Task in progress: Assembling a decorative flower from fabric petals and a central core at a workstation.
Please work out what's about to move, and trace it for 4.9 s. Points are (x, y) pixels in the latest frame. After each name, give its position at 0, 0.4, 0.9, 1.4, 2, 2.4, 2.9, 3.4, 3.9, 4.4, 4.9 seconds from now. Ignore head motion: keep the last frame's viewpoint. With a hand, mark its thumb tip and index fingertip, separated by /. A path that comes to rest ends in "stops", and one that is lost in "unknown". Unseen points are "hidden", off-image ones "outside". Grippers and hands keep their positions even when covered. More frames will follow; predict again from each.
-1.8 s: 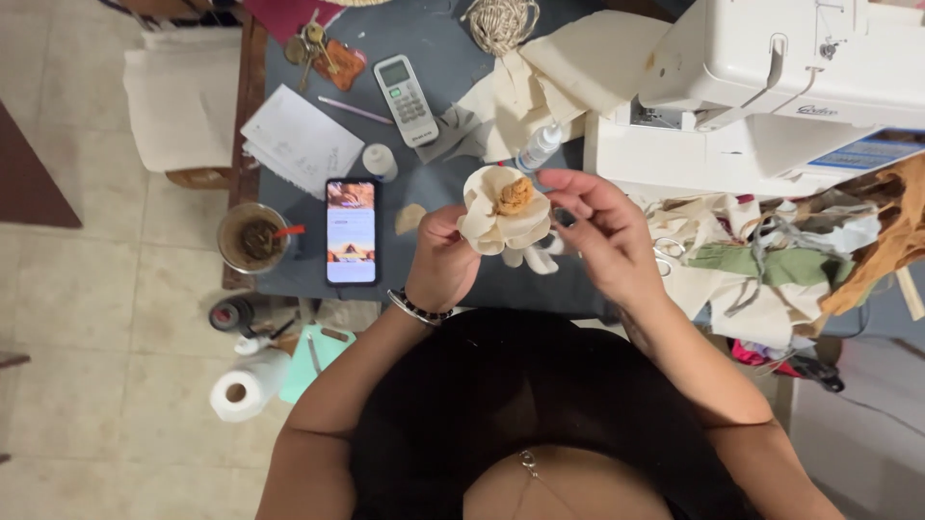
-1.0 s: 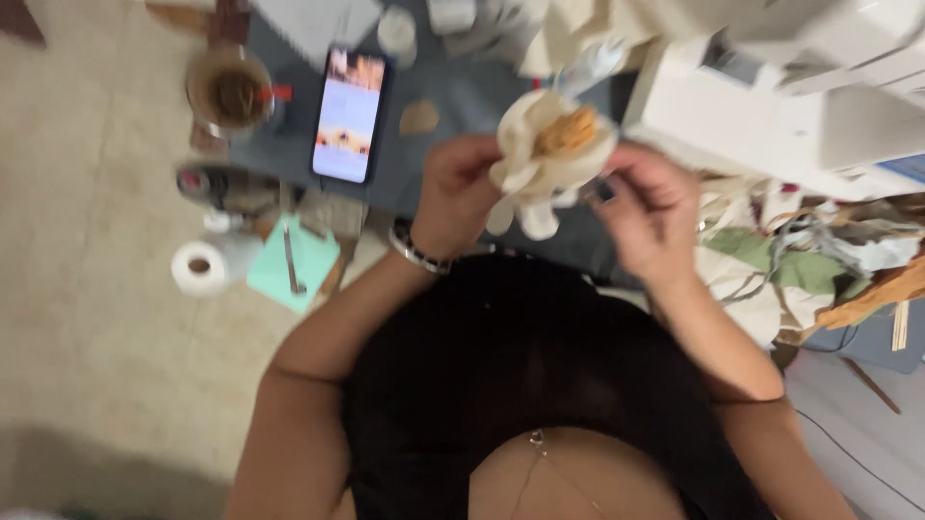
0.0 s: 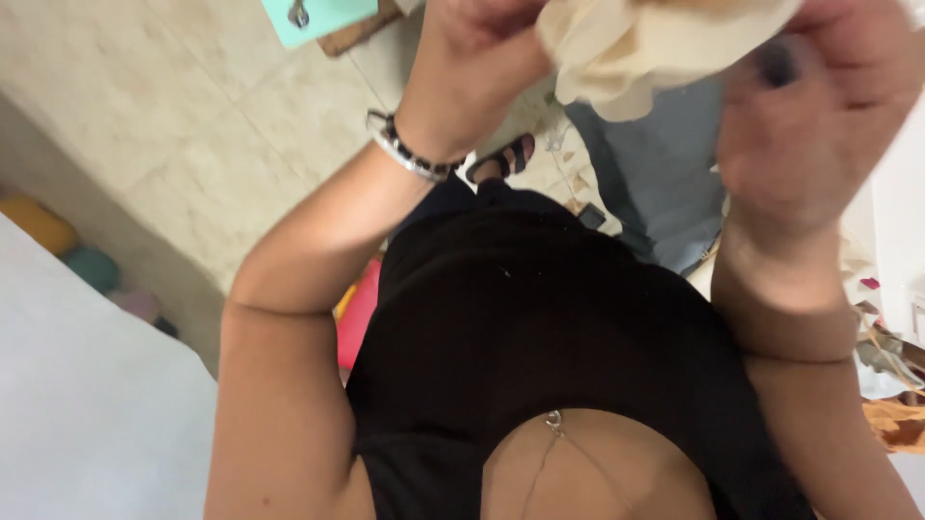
cream fabric flower with orange center: (662, 40) (799, 81) outside outside outside outside outside outside outside (830, 33) (865, 8)
right hand: (752, 43)/outside (898, 125)/outside outside outside outside outside outside outside outside (901, 51)/outside (888, 72)/outside

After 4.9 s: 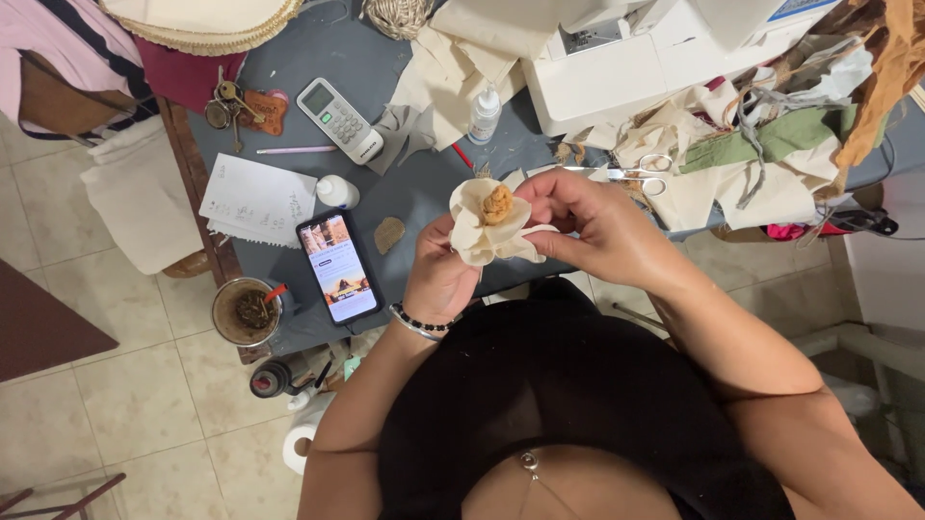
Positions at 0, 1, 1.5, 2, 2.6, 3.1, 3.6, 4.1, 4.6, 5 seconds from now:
cream fabric flower with orange center: (491, 220) (486, 228) (471, 219) (465, 212) (465, 226) (451, 218) (451, 218) (461, 213) (484, 217) (490, 231)
left hand: (493, 248)/(484, 219) (475, 243)/(475, 223) (472, 240)/(466, 210) (479, 239)/(463, 205) (462, 240)/(458, 227) (452, 231)/(443, 222) (445, 238)/(416, 220) (456, 253)/(431, 214) (472, 248)/(461, 240) (477, 263)/(465, 245)
right hand: (525, 242)/(516, 201) (523, 203)/(524, 204) (544, 205)/(506, 201) (520, 233)/(494, 187) (489, 236)/(479, 212) (459, 275)/(464, 192) (459, 245)/(468, 164) (470, 249)/(476, 170) (481, 259)/(486, 175) (492, 260)/(492, 184)

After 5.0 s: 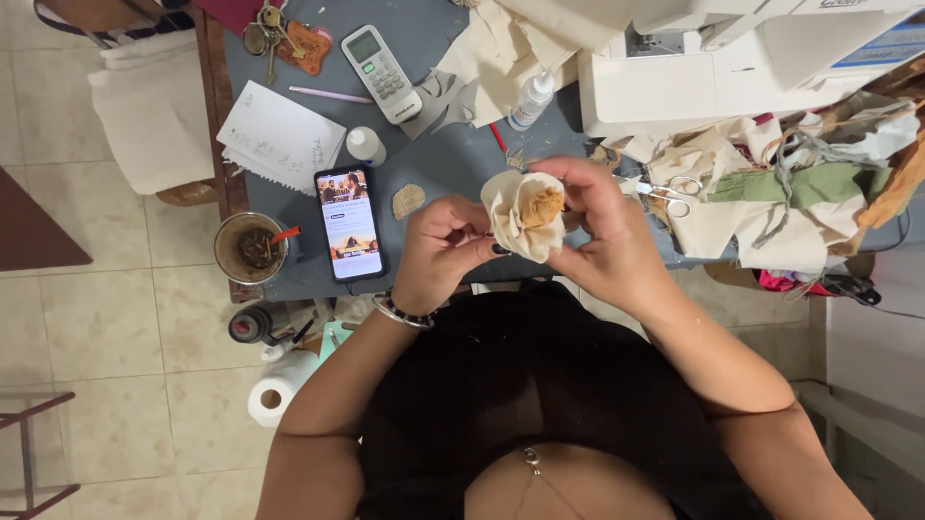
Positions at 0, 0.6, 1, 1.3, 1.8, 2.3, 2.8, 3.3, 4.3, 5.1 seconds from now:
cream fabric flower with orange center: (526, 212) (490, 215) (479, 229) (449, 224) (509, 267) (535, 287) (524, 268) (469, 232) (498, 221) (494, 206)
left hand: (502, 244)/(494, 223) (482, 240)/(472, 216) (465, 246)/(459, 221) (452, 246)/(445, 223) (490, 263)/(484, 246) (510, 280)/(514, 249) (498, 270)/(507, 245) (464, 254)/(471, 242) (472, 227)/(468, 213) (469, 216)/(455, 212)
right hand: (526, 241)/(544, 164) (545, 225)/(521, 189) (539, 192)/(529, 183) (528, 233)/(519, 207) (553, 239)/(525, 227) (545, 242)/(526, 235) (545, 226)/(521, 213) (525, 244)/(518, 218) (557, 191)/(527, 161) (558, 212)/(536, 143)

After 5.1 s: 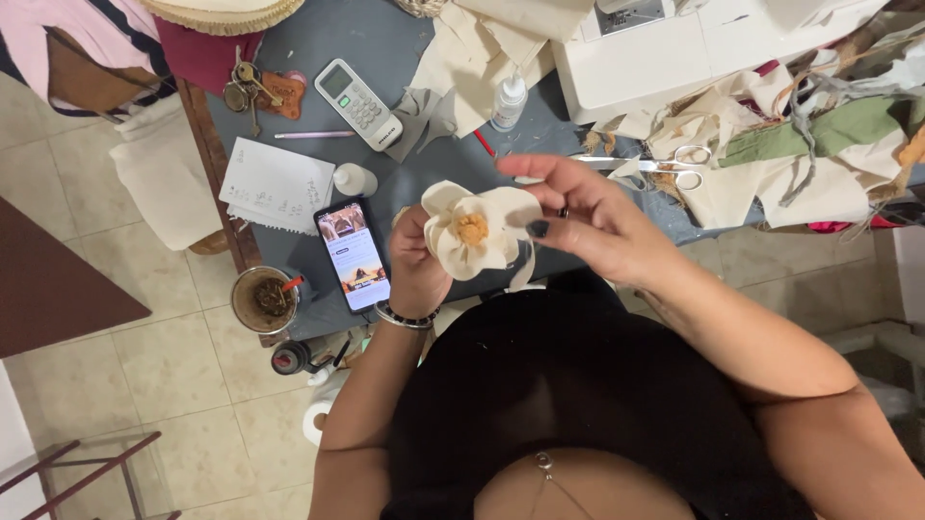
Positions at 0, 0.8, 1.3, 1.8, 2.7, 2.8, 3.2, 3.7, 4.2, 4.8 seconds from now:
cream fabric flower with orange center: (476, 228) (470, 225) (466, 218) (467, 198) (457, 178) (455, 176) (453, 179) (454, 179) (433, 173) (446, 174)
left hand: (457, 237)/(444, 235) (458, 234)/(441, 231) (455, 232)/(440, 226) (455, 223)/(447, 217) (456, 204)/(444, 206) (454, 205)/(443, 206) (450, 205)/(441, 210) (448, 209)/(438, 214) (437, 205)/(424, 212) (448, 210)/(434, 209)
right hand: (533, 231)/(502, 163) (525, 227)/(504, 207) (524, 227)/(500, 182) (512, 219)/(510, 186) (486, 200)/(469, 182) (483, 201)/(470, 178) (496, 201)/(468, 188) (486, 202)/(471, 178) (495, 202)/(474, 155) (487, 220)/(473, 214)

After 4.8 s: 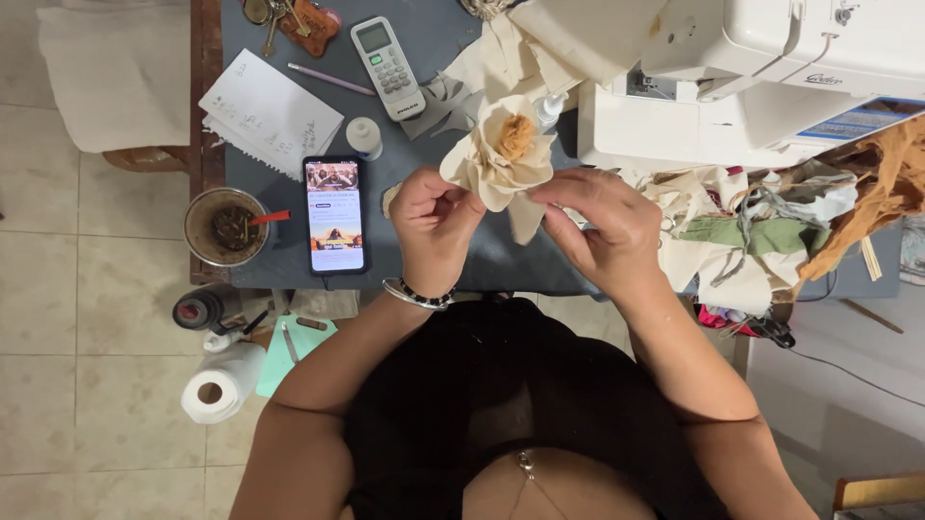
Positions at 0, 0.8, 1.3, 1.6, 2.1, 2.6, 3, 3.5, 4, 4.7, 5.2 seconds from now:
cream fabric flower with orange center: (502, 153) (508, 153) (524, 160) (524, 157) (527, 181) (519, 175) (532, 172) (539, 173) (518, 180) (506, 225) (522, 192)
left hand: (482, 190)/(466, 185) (490, 192)/(474, 191) (500, 204)/(489, 196) (496, 207)/(487, 196) (500, 209)/(488, 200) (494, 208)/(485, 201) (502, 210)/(496, 203) (508, 207)/(501, 195) (498, 215)/(493, 199) (494, 244)/(493, 215) (509, 213)/(515, 181)
right hand: (536, 206)/(528, 195) (527, 212)/(541, 204) (535, 196)/(550, 199) (539, 196)/(562, 195) (540, 200)/(588, 187) (525, 213)/(573, 192) (534, 197)/(592, 167) (532, 204)/(604, 152) (523, 234)/(586, 157) (550, 261)/(598, 170) (616, 195)/(610, 164)

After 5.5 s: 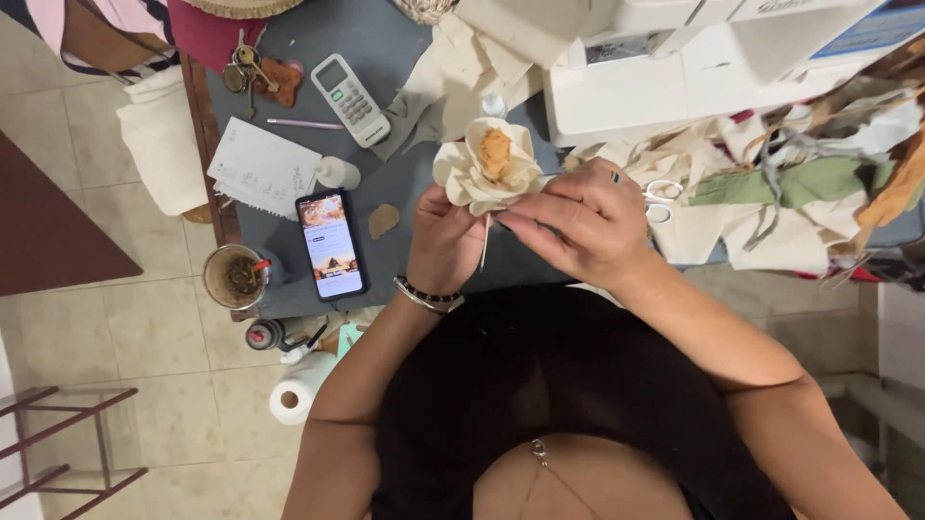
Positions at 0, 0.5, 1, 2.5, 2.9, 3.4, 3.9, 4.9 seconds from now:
cream fabric flower with orange center: (487, 166) (531, 158) (547, 156) (574, 289) (568, 285) (524, 279) (490, 203) (528, 159)
left hand: (480, 199)/(480, 182) (525, 196)/(512, 196) (544, 197)/(528, 192) (538, 286)/(544, 261) (529, 284)/(543, 259) (501, 275)/(509, 256) (489, 232)/(490, 201) (524, 206)/(512, 189)
right hand: (509, 214)/(510, 201) (561, 214)/(561, 209) (568, 194)/(592, 175) (571, 254)/(545, 258) (575, 241)/(536, 256) (566, 233)/(528, 235) (589, 223)/(585, 178) (557, 216)/(549, 209)

